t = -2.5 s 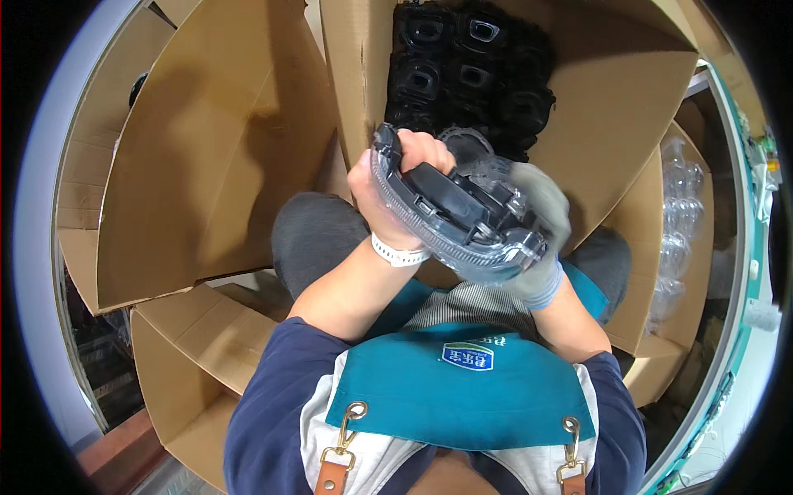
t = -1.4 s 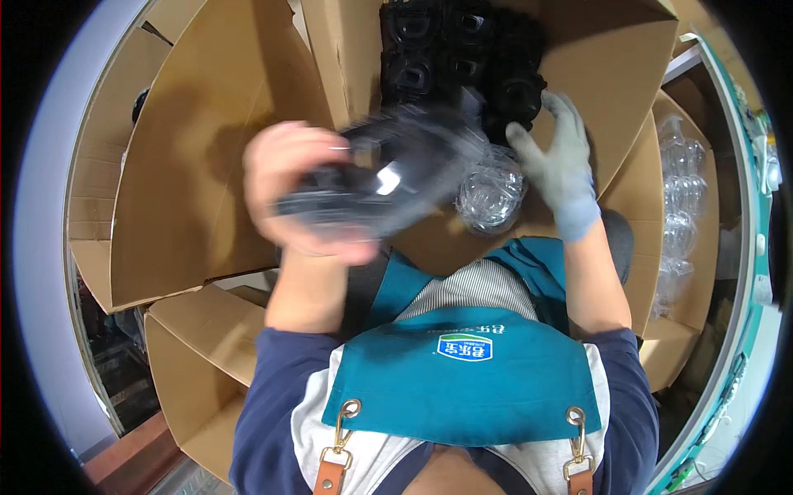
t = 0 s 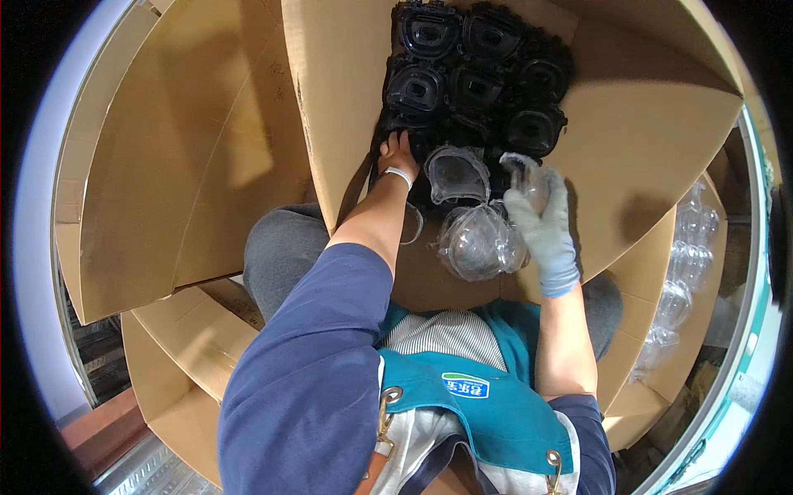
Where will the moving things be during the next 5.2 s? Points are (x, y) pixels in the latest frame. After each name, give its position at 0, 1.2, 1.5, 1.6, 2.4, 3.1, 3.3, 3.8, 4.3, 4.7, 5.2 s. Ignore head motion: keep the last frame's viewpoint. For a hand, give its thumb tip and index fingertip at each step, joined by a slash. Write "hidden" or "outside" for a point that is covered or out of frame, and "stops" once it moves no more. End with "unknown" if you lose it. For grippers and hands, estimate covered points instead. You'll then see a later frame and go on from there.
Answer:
clear plastic lens cover: (525, 182) (479, 216) (499, 203) (502, 207) (462, 211) (485, 177) (447, 181) (420, 183) (446, 211) (444, 215) (428, 241)
black plastic housing: (399, 140) (457, 198) (476, 198) (471, 213) (446, 211) (484, 186) (446, 190) (428, 184) (450, 191) (449, 197) (431, 226)
left hand: (417, 163)/(401, 131) (447, 167)/(425, 135) (485, 206)/(457, 141) (474, 226)/(487, 158) (471, 226)/(458, 140) (431, 178)/(457, 173) (362, 149)/(415, 138) (339, 131)/(406, 110) (325, 179)/(405, 138) (318, 226)/(391, 152) (332, 173)/(385, 176)
right hand: (514, 195)/(549, 169) (519, 196)/(480, 165) (526, 198)/(499, 155) (514, 218)/(528, 160) (475, 227)/(496, 157) (465, 201)/(557, 157) (440, 206)/(542, 171) (457, 253)/(451, 248) (498, 225)/(536, 191) (461, 249)/(520, 204) (404, 290)/(481, 242)

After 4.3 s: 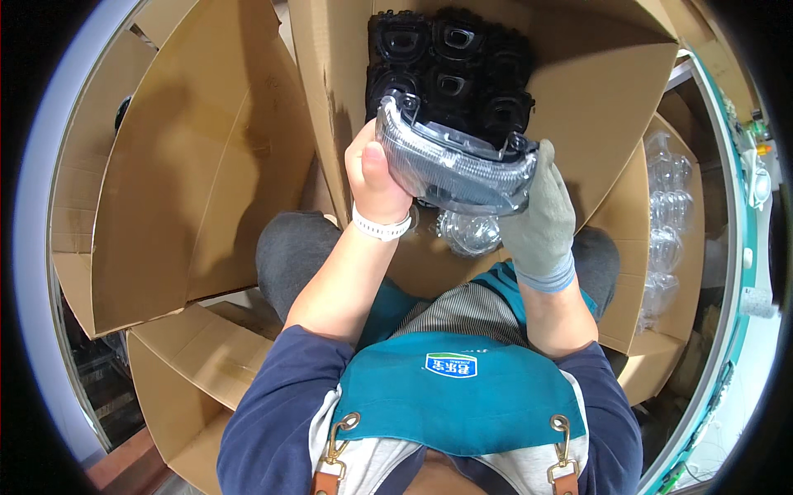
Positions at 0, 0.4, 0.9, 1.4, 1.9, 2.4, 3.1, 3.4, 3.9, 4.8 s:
clear plastic lens cover: (456, 167) (455, 170) (447, 191) (435, 197) (424, 222) hidden hidden hidden hidden hidden
black plastic housing: (457, 151) (458, 155) (448, 177) (450, 182) (430, 200) hidden hidden hidden hidden hidden
clear plastic lens cover: hidden hidden hidden hidden hidden hidden hidden hidden (478, 220) (507, 158)
left hand: (357, 146)/(411, 118) (366, 173)/(404, 127) (363, 142)/(401, 148) (388, 182)/(419, 122) (375, 268)/(379, 165) unknown
right hand: (498, 178)/(524, 140) (470, 205)/(512, 157) (431, 241)/(491, 184) (460, 237)/(483, 205) (468, 216)/(493, 168) (461, 213)/(486, 178) (504, 161)/(518, 145) (495, 182)/(506, 169) (514, 164)/(523, 145) (500, 183)/(517, 131)

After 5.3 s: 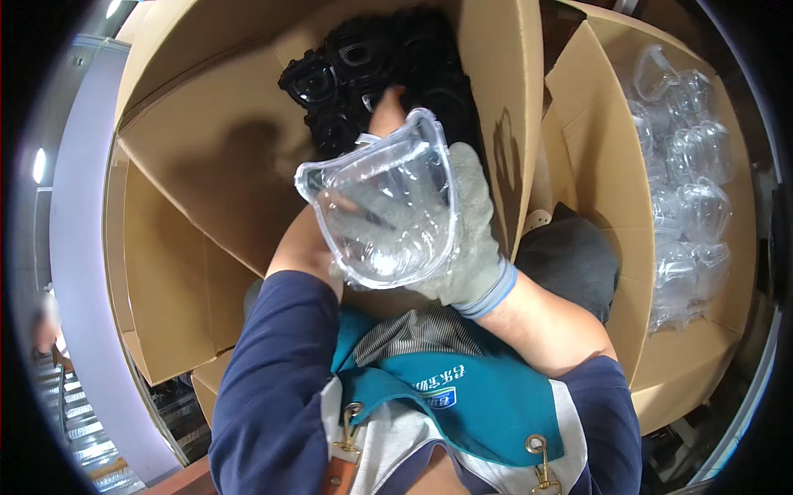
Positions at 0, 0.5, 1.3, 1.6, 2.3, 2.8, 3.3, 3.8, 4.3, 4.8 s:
clear plastic lens cover: (382, 202) (441, 170) (401, 199) (392, 203) (400, 198) (381, 194) (397, 161) (350, 186) (374, 222) (348, 199)
black plastic housing: hidden (391, 109) (381, 234) (370, 247) (372, 218) (368, 205) (405, 174) (363, 187) (370, 205) (358, 199)
left hand: (417, 106)/(400, 87) (424, 122)/(404, 104) (344, 231)/(386, 167) (366, 266)/(366, 179) (414, 246)/(354, 157) (349, 217)/(362, 147) (329, 182)/(361, 160) (296, 163)/(321, 137) (282, 192)/(314, 197) (290, 177)/(322, 169)
right hand: (478, 152)/(395, 146) (433, 196)/(484, 120) (402, 261)/(427, 142) (393, 264)/(419, 152) (412, 214)/(411, 143) (416, 186)/(403, 133) (377, 216)/(431, 123) (403, 219)/(408, 214) (429, 198)/(412, 197) (384, 265)/(390, 196)

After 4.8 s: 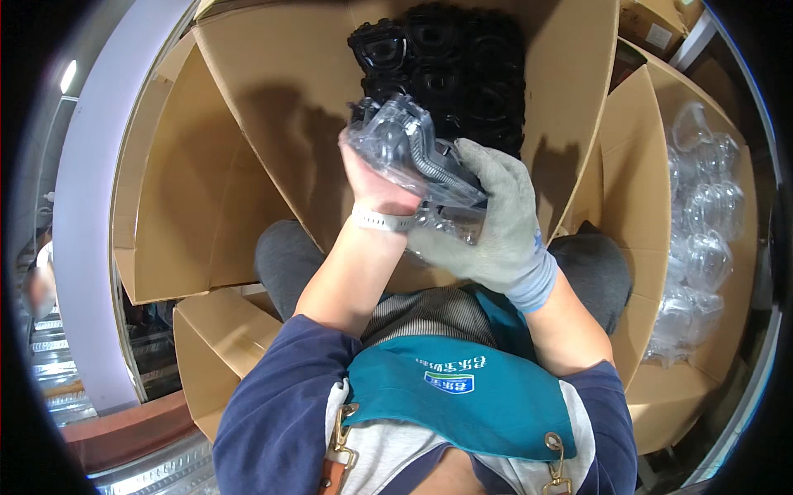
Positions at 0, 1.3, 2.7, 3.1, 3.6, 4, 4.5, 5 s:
clear plastic lens cover: (411, 152) (358, 250) hidden hidden hidden hidden hidden hidden
black plastic housing: (421, 155) (357, 231) hidden hidden hidden hidden hidden hidden
clear lens cover with film: hidden (444, 160) (444, 160) (456, 164) (470, 175) (507, 129) (527, 151) (509, 142)
left hand: (360, 116)/(396, 117) (323, 294)/(333, 189) (422, 175)/(433, 182) (410, 163)/(441, 182) (463, 191)/(464, 160) (465, 191)/(467, 182) (446, 97)/(429, 91) (454, 97)/(439, 96)
right hand: (442, 217)/(474, 149) (417, 201)/(435, 168) (478, 174)/(489, 162) (482, 166)/(484, 144) (478, 166)/(481, 153) (515, 118)/(532, 93) (576, 142)/(518, 106) (560, 121)/(513, 108)

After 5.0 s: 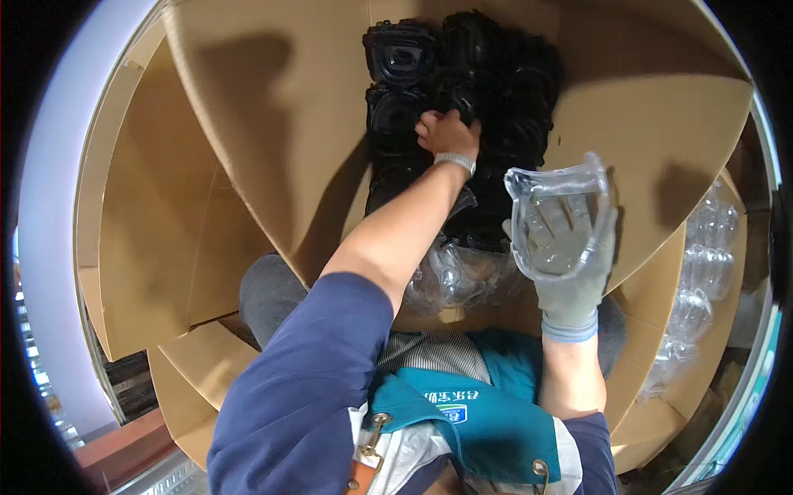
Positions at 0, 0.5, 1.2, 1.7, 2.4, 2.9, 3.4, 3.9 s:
clear lens cover with film: (558, 220) (500, 230) (425, 280) (405, 266) (381, 233) (384, 249) (359, 300) (363, 315)
black plastic housing: (454, 103) (466, 236) (394, 266) (390, 268) (385, 238) (378, 231) (355, 283) (359, 300)
left hand: (475, 124)/(456, 118) (453, 231)/(471, 201) (416, 308)/(406, 204) (371, 287)/(392, 198) (306, 184)/(355, 160) (269, 207)/(305, 204) (268, 242)/(328, 238) (269, 247)/(330, 247)
right hand: (618, 216)/(566, 178) (484, 257)/(523, 202) (412, 322)/(469, 210) (442, 256)/(435, 191) (376, 290)/(432, 253) (455, 271)/(459, 251) (451, 315)/(422, 308) (410, 357)/(422, 331)

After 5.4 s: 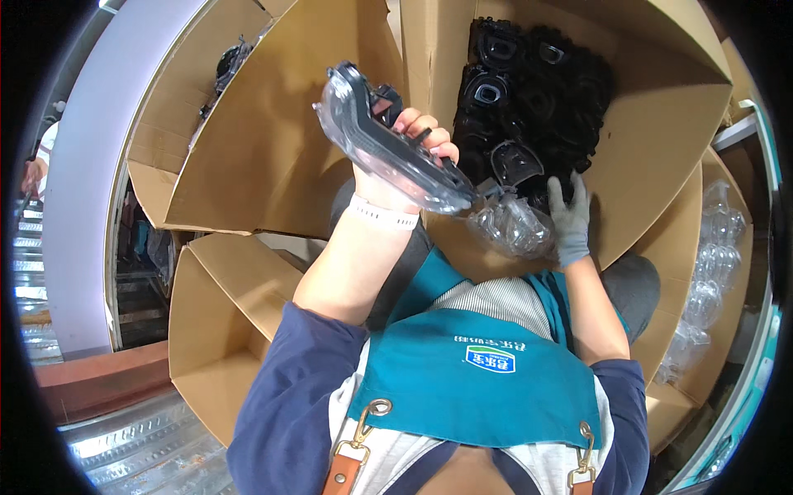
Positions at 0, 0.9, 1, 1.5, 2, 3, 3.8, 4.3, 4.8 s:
clear lens cover with film: (387, 151) (491, 300) (485, 327) (484, 333) (170, 45) hidden hidden hidden hidden
black plastic housing: (396, 136) (506, 272) (494, 301) (488, 310) (184, 41) hidden hidden hidden hidden
clear plastic lens cover: hidden hidden hidden hidden (523, 222) (526, 205) (628, 158) (608, 159) (612, 161)
black plastic housing: (487, 93) (487, 93) (487, 93) (487, 93) (487, 93) (487, 93) (487, 93) (477, 92) (506, 107)
left hand: (389, 112)/(393, 130) (488, 310)/(478, 267) (466, 338)/(472, 306) (459, 348)/(452, 314) (147, 56)/(162, 45) (519, 175)/(520, 190) (492, 138)/(495, 128) (495, 127)/(479, 119) (492, 125)/(487, 111)
right hand: (550, 185)/(574, 171) (515, 328)/(529, 308) (509, 352)/(527, 331) (514, 342)/(515, 325) (530, 218)/(555, 196) (530, 257)/(539, 177) (677, 173)/(638, 137) (638, 160)/(615, 138) (616, 161)/(621, 136)

